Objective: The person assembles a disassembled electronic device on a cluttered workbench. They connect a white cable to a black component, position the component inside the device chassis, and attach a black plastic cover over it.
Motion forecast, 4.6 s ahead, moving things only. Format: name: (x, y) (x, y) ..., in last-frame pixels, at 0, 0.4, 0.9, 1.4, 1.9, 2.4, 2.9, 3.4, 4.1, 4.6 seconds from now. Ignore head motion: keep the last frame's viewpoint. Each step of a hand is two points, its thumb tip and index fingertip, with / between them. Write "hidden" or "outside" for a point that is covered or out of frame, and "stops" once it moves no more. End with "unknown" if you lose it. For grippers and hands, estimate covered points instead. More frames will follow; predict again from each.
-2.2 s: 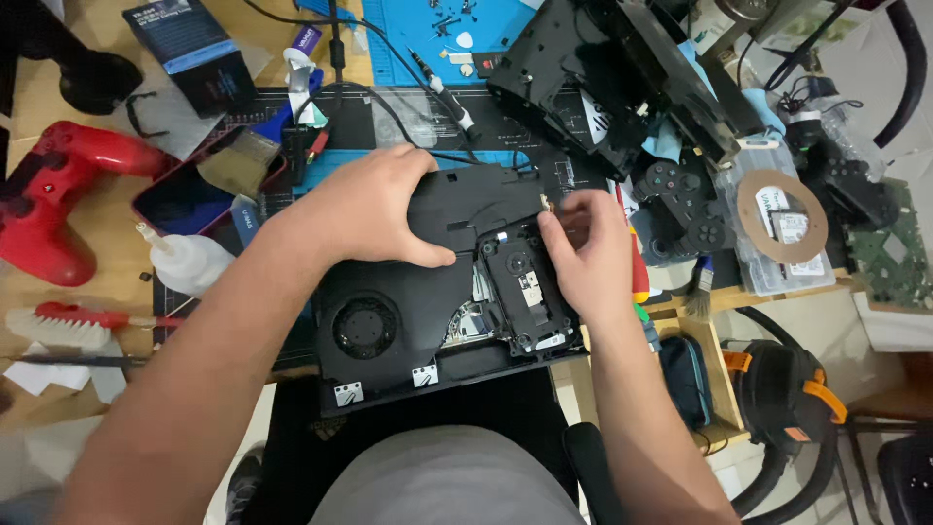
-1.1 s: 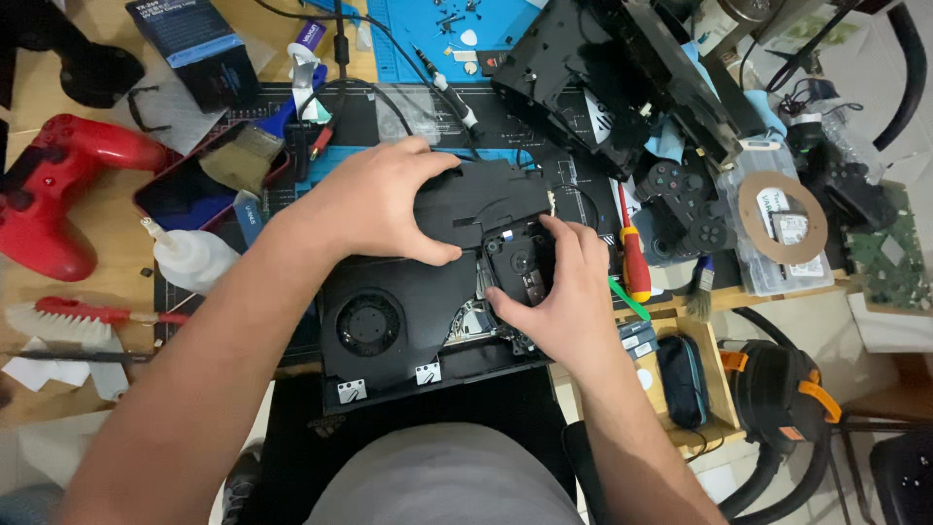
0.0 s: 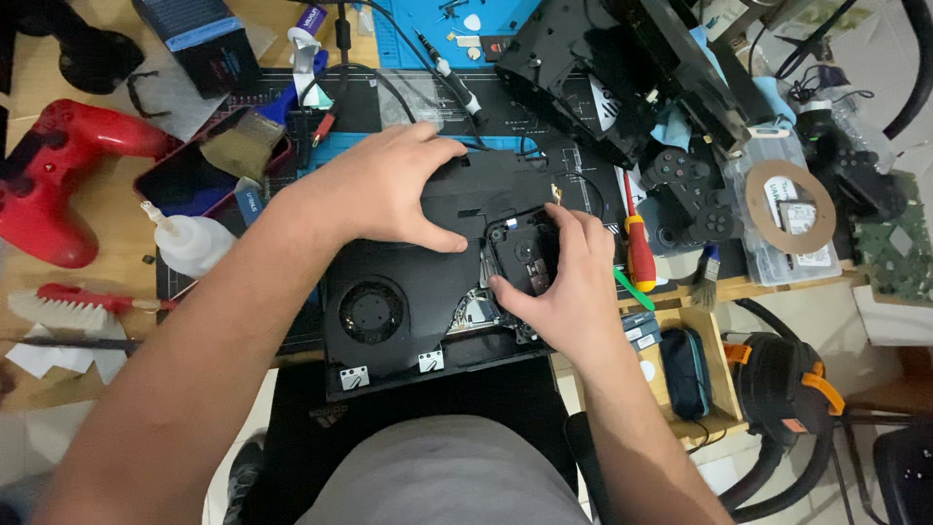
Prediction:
black plastic cover: (455, 194) (458, 195) (458, 197) (463, 197) (470, 193) (483, 193) (366, 199) (363, 199) stops
white cable: (557, 194) (557, 194) (557, 194) (557, 194) (557, 194) (565, 197) (556, 200) (550, 206) (547, 210) (542, 207)
left hand: (465, 255)/(461, 157) (458, 253)/(460, 155) (477, 239)/(457, 163) (470, 210)/(474, 160) (477, 205)/(479, 153) (482, 204)/(492, 166) (505, 203)/(525, 164) stops
right hand: (496, 285)/(548, 204) (498, 285)/(548, 205) (497, 285)/(548, 206) (493, 287)/(541, 212) (546, 251)/(567, 213) (566, 213)/(554, 198) (571, 211)/(560, 207) (558, 200)/(552, 198) (570, 205)/(558, 203) (554, 198)/(552, 198)

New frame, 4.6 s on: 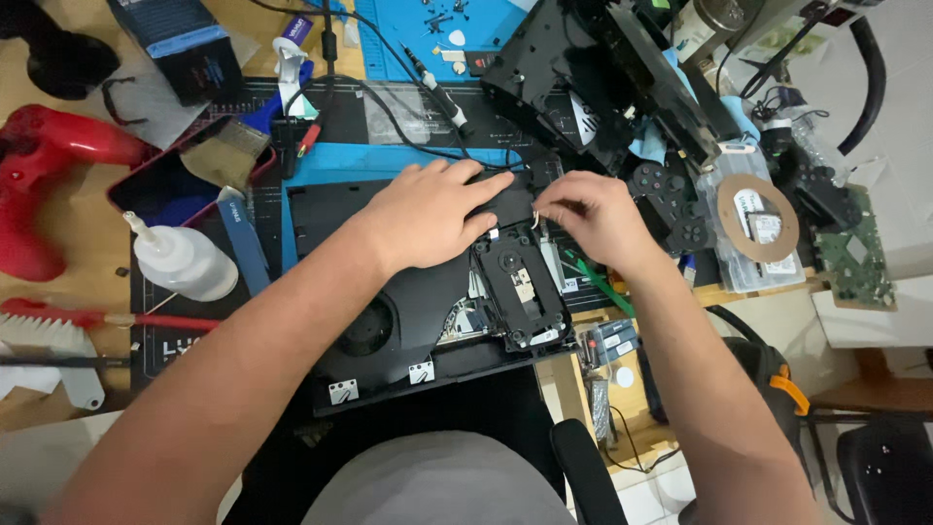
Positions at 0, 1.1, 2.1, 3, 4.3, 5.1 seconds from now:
black plastic cover: (344, 210) (425, 218) stops
black optical drive mechanism: (522, 286) (539, 306) (539, 320) (540, 319) (547, 312) (523, 256)
left hand: (493, 213)/(507, 176) (511, 344)/(557, 279) (520, 311)/(555, 286) (505, 310)/(564, 281) (487, 318)/(571, 277) (480, 302)/(561, 209)
right hand: (539, 208)/(537, 208) (544, 230)/(544, 225) (537, 222)/(536, 217) (548, 245)/(554, 244) (587, 271)/(583, 243) (554, 248)/(549, 228)

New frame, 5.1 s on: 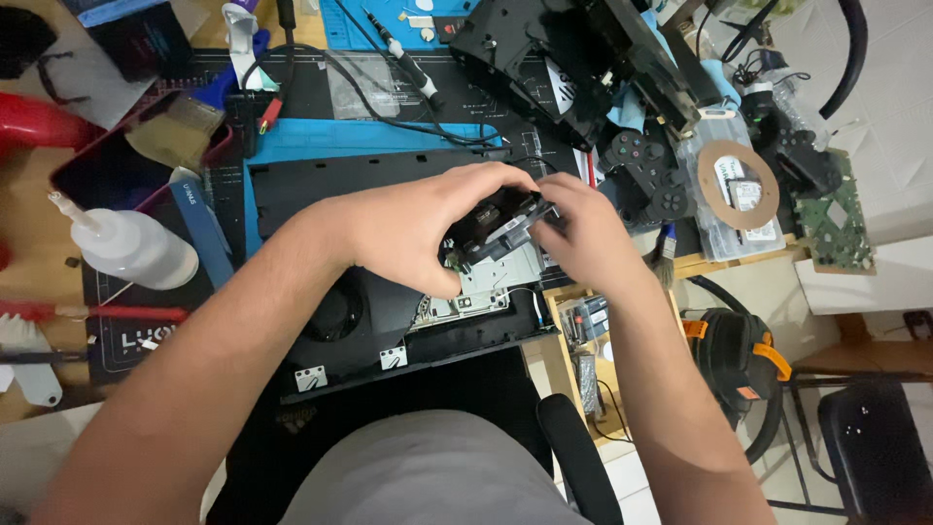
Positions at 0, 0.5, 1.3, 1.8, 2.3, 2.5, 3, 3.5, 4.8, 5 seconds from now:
black plastic cover: (372, 178) (372, 178) (372, 178) (372, 178) (315, 187) stops
black optical drive mechanism: (497, 230) (493, 222) (495, 226) (516, 302) (502, 273) stops
left hand: (450, 279)/(531, 178) (447, 277)/(530, 176) (448, 280)/(530, 184) (470, 301)/(532, 271) (500, 209)/(494, 175) (504, 204)/(486, 175) (507, 206)/(498, 162) (513, 194)/(500, 162) stops
right hand: (530, 222)/(524, 201) (531, 224)/(529, 212) (535, 223)/(523, 200) (524, 209)/(517, 194) (529, 215)/(522, 203) (531, 213)/(522, 204) (528, 214)/(518, 211) (527, 214)/(520, 214) (537, 220)/(530, 227) (546, 225)/(534, 234)

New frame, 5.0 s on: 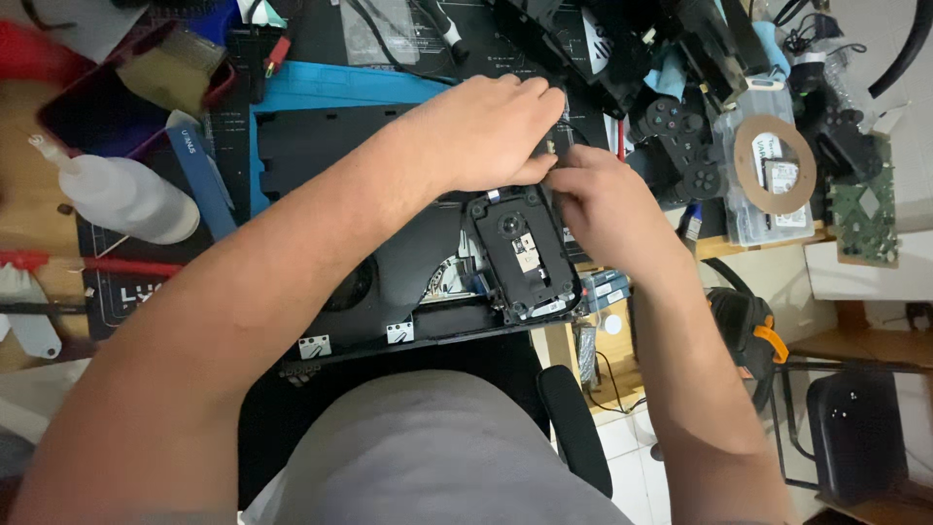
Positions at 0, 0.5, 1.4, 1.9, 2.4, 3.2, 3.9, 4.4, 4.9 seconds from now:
black plastic cover: (328, 143) (330, 147) (318, 137) (306, 97) (312, 76) (322, 92) (314, 91) (310, 101) (309, 109)
black optical drive mechanism: (525, 255) (523, 254) (526, 251) (520, 240) (514, 234) (510, 243) stops
white cable: hidden hidden hidden hidden hidden hidden hidden (514, 181) (487, 190)
right hand: (571, 197)/(557, 205) (555, 191)/(546, 191) (542, 216)/(561, 210) (566, 186)/(552, 188) (548, 184)/(550, 180) (552, 173)/(554, 171) (543, 178)/(545, 174) (522, 204)/(524, 192) (497, 211)/(494, 200)

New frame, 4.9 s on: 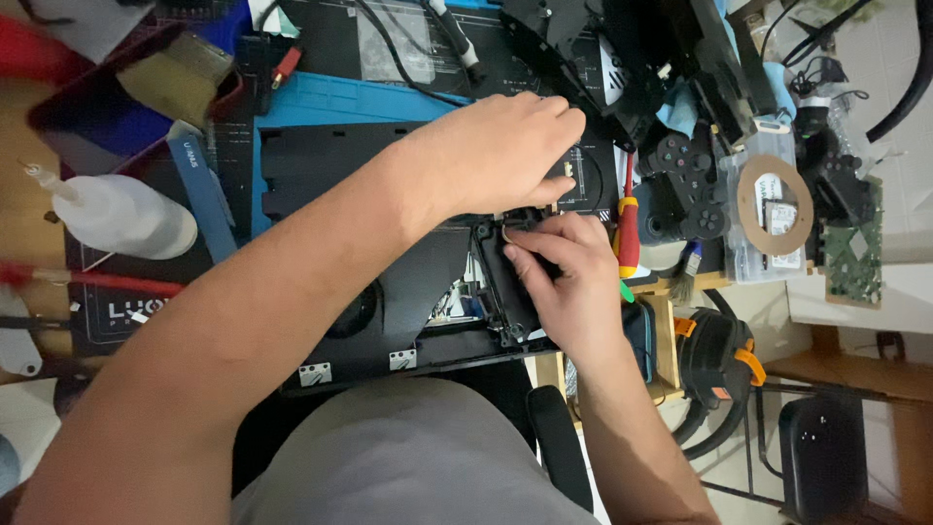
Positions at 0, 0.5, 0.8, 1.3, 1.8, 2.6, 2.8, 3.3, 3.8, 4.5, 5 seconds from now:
black plastic cover: (338, 156) (340, 153) (342, 154) (340, 154) (336, 154) (336, 155) (341, 153) (340, 156) (358, 157) (362, 161) (369, 165)
black optical drive mechanism: (513, 283) (513, 283) (513, 283) (524, 275) (529, 279) (531, 304) stops
white cable: (507, 235) (521, 236) (535, 228) (542, 217) (542, 217) (542, 217) (553, 209) (525, 250) (532, 249) (513, 201) (532, 193)
left hand: (564, 181)/(549, 149) (563, 182)/(550, 148) (563, 181)/(550, 147) (563, 181)/(553, 144) (562, 177)/(553, 143) (564, 180)/(556, 142) (562, 177)/(554, 143) (563, 182)/(557, 141) (556, 198)/(550, 150) (560, 186)/(556, 145) (565, 179)/(556, 149)
right hand: (510, 245)/(507, 234) (525, 248)/(528, 241) (549, 239)/(547, 237) (495, 306)/(564, 221) (502, 302)/(569, 199) (524, 273)/(582, 215) (550, 217)/(566, 203) (525, 260)/(533, 256) (526, 262)/(535, 258) (520, 245)/(516, 225) (516, 249)/(507, 217)

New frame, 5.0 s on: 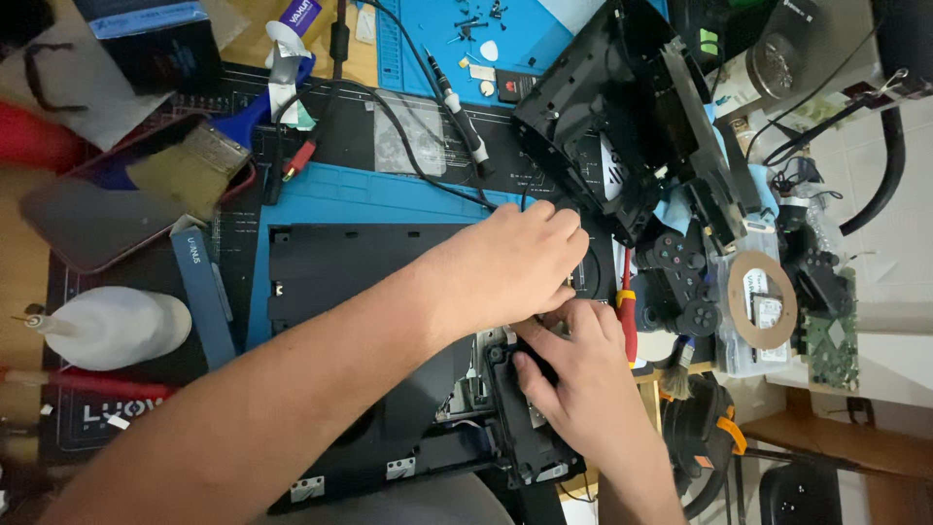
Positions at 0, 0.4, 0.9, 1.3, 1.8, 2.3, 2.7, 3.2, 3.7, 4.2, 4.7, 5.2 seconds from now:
black plastic cover: (372, 258) (373, 258) (374, 253) (368, 252) (369, 251) (353, 252) (374, 253) (369, 254) stops
white cable: (544, 326) (555, 315) (538, 351) (548, 358) (550, 328) (552, 315) (547, 311) (547, 310) (547, 307) stops
left hand: (567, 285)/(559, 254) (563, 293)/(559, 254) (555, 296)/(553, 248) (551, 300)/(547, 255) (553, 271)/(561, 229) (532, 302)/(549, 230) (527, 301)/(554, 230) (521, 299)/(543, 231) (516, 303)/(542, 230) (517, 302)/(542, 225) (521, 301)/(547, 221) (520, 303)/(549, 220)
right hand: (518, 357)/(509, 320) (545, 340)/(557, 335) (538, 347)/(538, 348) (542, 347)/(544, 347) (555, 312)/(549, 310) (555, 304)/(554, 299) (551, 300)/(563, 280) (547, 302)/(557, 280) (548, 298)/(558, 287) (557, 298)/(559, 281) (560, 278)/(552, 276) (554, 282)/(553, 279)

